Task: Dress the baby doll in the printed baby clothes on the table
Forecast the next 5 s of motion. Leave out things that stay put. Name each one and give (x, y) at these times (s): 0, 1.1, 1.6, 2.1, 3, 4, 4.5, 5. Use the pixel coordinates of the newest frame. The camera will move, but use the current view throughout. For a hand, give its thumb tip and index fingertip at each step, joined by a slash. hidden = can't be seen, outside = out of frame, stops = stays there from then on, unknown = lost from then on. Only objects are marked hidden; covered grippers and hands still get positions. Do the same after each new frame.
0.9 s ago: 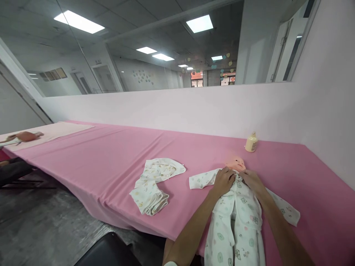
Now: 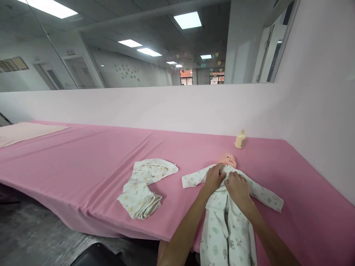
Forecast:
baby doll: (227, 174) (227, 174) (227, 174) (227, 174) (227, 174) (227, 174) (229, 180) (231, 180)
green-print baby shirt: (227, 186) (230, 188) (229, 188) (229, 187) (229, 185) (235, 182) (247, 187) (202, 183)
left hand: (224, 173)/(225, 167) (227, 175)/(227, 178) (228, 176)/(226, 177) (228, 184)/(232, 177) (228, 186)/(230, 188) (205, 171)/(203, 169) (193, 170)/(192, 173) (190, 174)/(187, 177)
right hand: (230, 179)/(230, 180) (237, 176)/(237, 180) (234, 183)/(234, 188) (235, 189)/(234, 190) (233, 191)/(233, 195) (236, 178)/(235, 173) (208, 178)/(204, 170) (214, 173)/(210, 167)

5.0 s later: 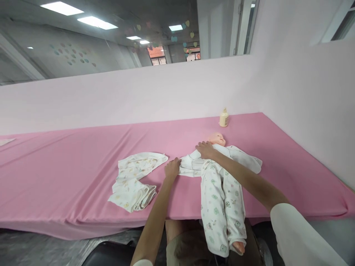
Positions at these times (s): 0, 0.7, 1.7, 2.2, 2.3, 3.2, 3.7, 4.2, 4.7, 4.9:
green-print baby shirt: (192, 166) (193, 167) (193, 168) (244, 159) (243, 161) (246, 162) (250, 164) (253, 165) (256, 163) (257, 163)
left hand: (180, 160)/(178, 163) (180, 161)/(177, 164) (178, 163)/(178, 163) (173, 154)/(173, 154) (199, 144)/(200, 142) (228, 154)/(231, 151) (241, 158)/(242, 157) (241, 158)/(244, 156) stops
right hand: (202, 153)/(197, 150) (193, 160)/(191, 154) (188, 160)/(187, 157) (220, 150)/(218, 151) (258, 151)/(256, 154) (281, 153)/(279, 154) (248, 155)/(247, 156) (256, 159)/(256, 161) (263, 159)/(260, 164) (262, 158)/(262, 164)

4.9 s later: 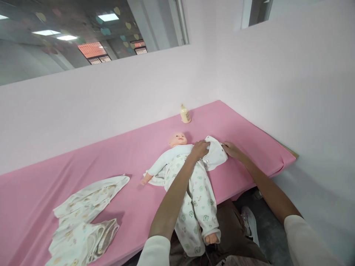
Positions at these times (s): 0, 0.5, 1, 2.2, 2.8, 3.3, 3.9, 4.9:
baby doll: (182, 157) (182, 157) (182, 157) (179, 158) (180, 160) (177, 166) stops
green-print baby shirt: (215, 154) (216, 155) (216, 157) (214, 161) (211, 167) (191, 176) stops
green-print baby pants: (195, 199) (195, 199) (195, 199) (195, 199) (195, 199) (195, 199) (195, 198) (198, 210)
left hand: (206, 149)/(209, 148) (211, 152)/(211, 150) (210, 152)/(211, 150) (212, 150)/(211, 146) (215, 152)/(212, 145) (197, 155)/(196, 152) (173, 172)/(171, 169) (184, 199)/(174, 190)
right hand: (222, 145)/(224, 150) (230, 144)/(228, 146) (212, 149)/(215, 150) (227, 149)/(229, 152) (222, 154)/(222, 156) (209, 162)/(207, 154) (195, 161)/(194, 157) (205, 195)/(202, 177)

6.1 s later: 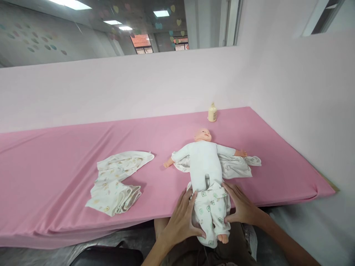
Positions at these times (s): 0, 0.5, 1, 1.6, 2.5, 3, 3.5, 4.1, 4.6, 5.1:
green-print baby pants: (212, 210) (212, 213) (218, 221) (219, 241) (244, 210) (230, 201) (238, 188) (311, 151) (343, 204) (303, 144)
left hand: (203, 238)/(195, 192) (214, 246)/(198, 201) (202, 244)/(196, 210) (206, 252)/(209, 245) (204, 132)/(192, 143) (232, 195)/(231, 183) (226, 165)/(210, 169) (231, 99)/(212, 112) (286, 106)/(269, 121) (268, 143)/(243, 113)
right hand: (228, 219)/(221, 184) (224, 206)/(225, 201) (236, 216)/(233, 211) (227, 244)/(227, 240) (265, 133)/(263, 135) (250, 199)/(244, 188) (279, 175)/(281, 182) (347, 97)/(336, 111) (287, 100)/(283, 115) (303, 96)/(296, 89)

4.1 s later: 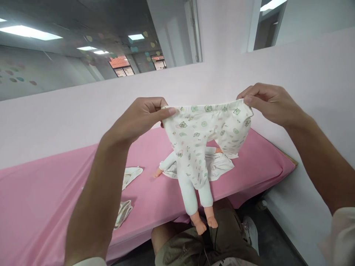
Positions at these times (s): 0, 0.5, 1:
green-print baby pants: (204, 133) (222, 156) (218, 130)
left hand: (177, 110)/(167, 121) (212, 109)/(207, 120) (215, 136)/(199, 117)
right hand: (244, 99)/(246, 107) (210, 106)/(215, 115) (222, 101)/(222, 97)

